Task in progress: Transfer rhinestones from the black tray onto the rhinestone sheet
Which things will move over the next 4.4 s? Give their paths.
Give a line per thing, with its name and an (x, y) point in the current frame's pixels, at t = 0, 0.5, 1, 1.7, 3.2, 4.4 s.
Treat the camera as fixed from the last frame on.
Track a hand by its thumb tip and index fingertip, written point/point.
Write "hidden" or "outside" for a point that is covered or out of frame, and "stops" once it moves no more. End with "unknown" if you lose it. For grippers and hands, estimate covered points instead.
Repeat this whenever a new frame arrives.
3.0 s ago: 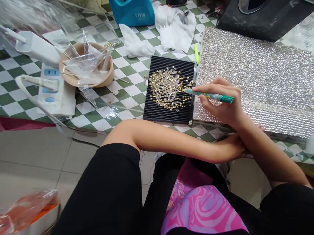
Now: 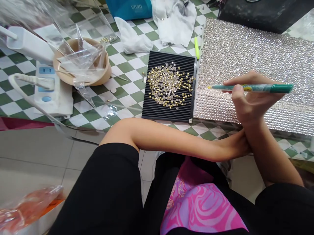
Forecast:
green rhinestone picker pen: (250, 87) (247, 84) (202, 86) (254, 80) (249, 90) (215, 81)
left hand: (252, 144)/(261, 141) (253, 143)/(262, 140) (245, 141)/(259, 139) (250, 143)/(263, 140) (247, 141)/(259, 140) (218, 143)/(217, 143)
right hand: (234, 85)/(225, 88) (230, 82)/(221, 83) (191, 89)/(185, 86) (235, 79)/(227, 77) (232, 90)/(226, 89) (201, 82)/(195, 80)

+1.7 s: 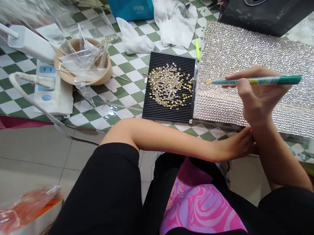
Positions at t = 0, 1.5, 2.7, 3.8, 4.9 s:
green rhinestone picker pen: (254, 82) (249, 92) (215, 82) (201, 85) (255, 91)
left hand: (249, 144)/(262, 141) (246, 142)/(258, 141) (218, 144)/(217, 144) (239, 147)/(253, 152) (241, 144)/(259, 145)
right hand: (235, 81)/(227, 79) (232, 91)/(226, 90) (202, 83)/(196, 82) (191, 88)/(185, 83) (240, 90)/(231, 89)

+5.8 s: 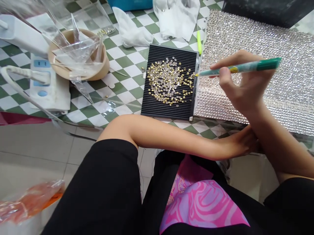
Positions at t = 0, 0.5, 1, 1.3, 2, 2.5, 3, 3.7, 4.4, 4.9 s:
green rhinestone picker pen: (237, 69) (252, 83) (243, 67) (223, 65) (224, 65) (223, 66) (222, 64) (222, 65) (228, 63) (263, 84)
right hand: (219, 70)/(212, 73) (233, 84)/(225, 84) (226, 70)/(218, 70) (208, 69)/(204, 69) (209, 69)/(205, 71) (208, 69)/(204, 71) (208, 66)/(204, 70) (208, 68)/(204, 72) (214, 65)/(208, 68) (246, 84)/(236, 83)

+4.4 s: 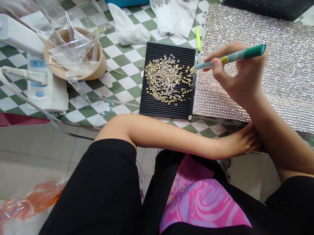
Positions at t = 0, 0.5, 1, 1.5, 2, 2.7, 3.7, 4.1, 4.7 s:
green rhinestone picker pen: (228, 59) (265, 81) (261, 84) (228, 62) (229, 61) (263, 82) (218, 53) (202, 64) (263, 73)
right hand: (213, 61)/(207, 65) (246, 81)/(236, 80) (244, 84)/(234, 83) (214, 65)/(208, 66) (216, 61)/(209, 66) (244, 82)/(235, 82) (201, 60)/(195, 62) (189, 68)/(184, 71) (247, 75)/(239, 73)

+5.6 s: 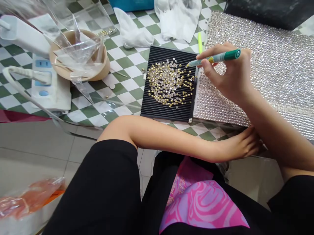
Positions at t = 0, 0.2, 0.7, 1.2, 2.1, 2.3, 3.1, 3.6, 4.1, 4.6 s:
green rhinestone picker pen: (213, 59) (211, 61) (246, 64) (275, 82) (258, 89) (259, 88) (262, 85) (262, 87) (268, 86) (269, 90)
left hand: (247, 148)/(262, 143) (245, 147)/(263, 144) (247, 148)/(261, 143) (248, 147)/(260, 142) (241, 147)/(251, 141) (240, 147)/(250, 142) (241, 148)/(251, 141) (239, 146)/(251, 140) (241, 146)/(254, 139) (244, 146)/(254, 140)
right hand: (201, 62)/(197, 62) (199, 64)/(196, 64) (229, 70)/(222, 62) (261, 80)/(252, 75) (250, 86)/(240, 84) (252, 86)/(241, 84) (254, 83)/(241, 82) (256, 83)/(244, 82) (264, 82)/(249, 82) (259, 87)/(247, 88)

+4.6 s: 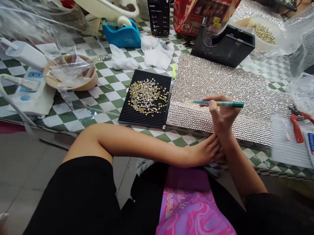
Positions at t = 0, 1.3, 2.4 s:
green rhinestone picker pen: (217, 103) (215, 103) (180, 68)
right hand: (210, 101)/(204, 101) (208, 100)/(202, 99) (173, 72)/(169, 72)

